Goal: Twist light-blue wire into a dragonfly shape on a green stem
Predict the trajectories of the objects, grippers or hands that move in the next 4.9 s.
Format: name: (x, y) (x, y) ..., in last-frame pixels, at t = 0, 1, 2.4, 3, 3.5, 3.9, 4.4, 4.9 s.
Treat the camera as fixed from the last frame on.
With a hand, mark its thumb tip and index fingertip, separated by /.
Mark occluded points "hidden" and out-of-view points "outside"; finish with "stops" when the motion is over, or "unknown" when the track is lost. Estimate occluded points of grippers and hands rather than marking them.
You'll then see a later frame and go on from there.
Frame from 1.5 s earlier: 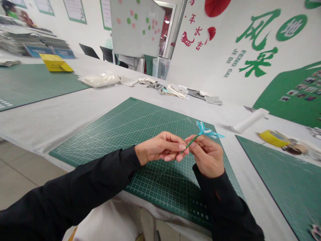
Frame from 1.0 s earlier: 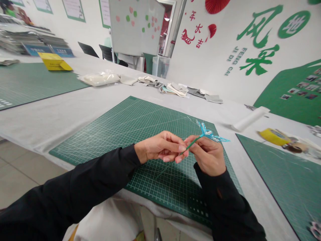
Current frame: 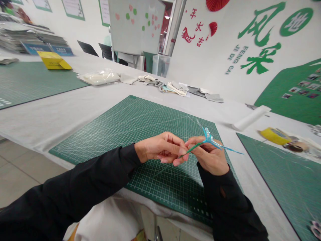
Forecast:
light-blue wire dragonfly on green stem: (201, 143) (199, 136) (196, 133) (195, 132) (194, 131) (194, 130) (193, 133) (195, 130)
left hand: (187, 152)/(185, 160) (187, 146)/(187, 152) (188, 142)/(186, 145) (190, 141)/(186, 144) (189, 139)/(185, 142) (188, 139)/(185, 141) (186, 143)/(188, 148) (187, 142)/(187, 146)
right hand: (190, 147)/(187, 144) (190, 143)/(189, 143) (191, 141)/(191, 140) (190, 140)/(190, 140) (189, 138)/(190, 138) (189, 138)/(190, 136) (190, 141)/(190, 140) (189, 138)/(189, 137)

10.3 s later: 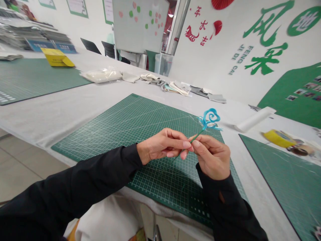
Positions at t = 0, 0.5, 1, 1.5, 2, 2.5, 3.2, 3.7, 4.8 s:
left hand: (192, 145)/(192, 150) (193, 146)/(190, 150) (194, 146)/(190, 150) (195, 144)/(190, 147) (193, 144)/(189, 151) (191, 148)/(191, 151) (193, 143)/(190, 145) (196, 142)/(190, 144) (191, 145)/(190, 150)
right hand: (193, 143)/(191, 140) (194, 143)/(194, 142) (196, 142)/(195, 144) (195, 141)/(195, 140) (198, 144)/(198, 142) (196, 144)/(196, 144) (195, 140)/(195, 140) (195, 140)/(195, 139) (194, 143)/(193, 142)

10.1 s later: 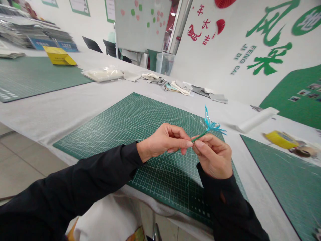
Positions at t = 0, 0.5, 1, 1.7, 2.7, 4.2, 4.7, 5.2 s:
light-blue wire dragonfly on green stem: (203, 134) (202, 131) (197, 132) (203, 135) (208, 139) (200, 129) (195, 129) (188, 128)
left hand: (196, 145)/(189, 146) (196, 142)/(190, 144) (188, 141)/(188, 145) (190, 146)/(189, 149) (194, 149)/(192, 150) (191, 140)/(188, 144) (195, 137)/(190, 135) (192, 133)/(186, 133)
right hand: (197, 142)/(196, 143) (195, 138)/(193, 138) (193, 139)/(190, 142) (195, 142)/(191, 141) (194, 143)/(192, 141) (193, 139)/(191, 138) (190, 138)/(187, 137) (185, 138)/(182, 139)

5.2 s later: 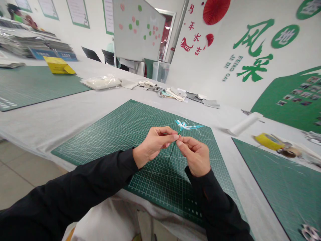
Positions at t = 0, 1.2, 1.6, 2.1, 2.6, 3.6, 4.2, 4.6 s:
light-blue wire dragonfly on green stem: (179, 133) (175, 135) (176, 135) (177, 134) (176, 134) (175, 136) (187, 132) (186, 130)
left hand: (181, 137)/(177, 137) (180, 135)/(175, 139) (178, 135)/(178, 136) (178, 136)/(178, 136) (171, 121)/(172, 137) (173, 123)/(167, 134) (182, 142)/(179, 145) (180, 140)/(177, 145)
right hand: (177, 142)/(175, 142) (173, 145)/(174, 148) (175, 145)/(176, 147) (176, 145)/(176, 148) (175, 143)/(176, 146) (173, 147)/(174, 150) (183, 140)/(182, 140) (182, 139)/(180, 138)

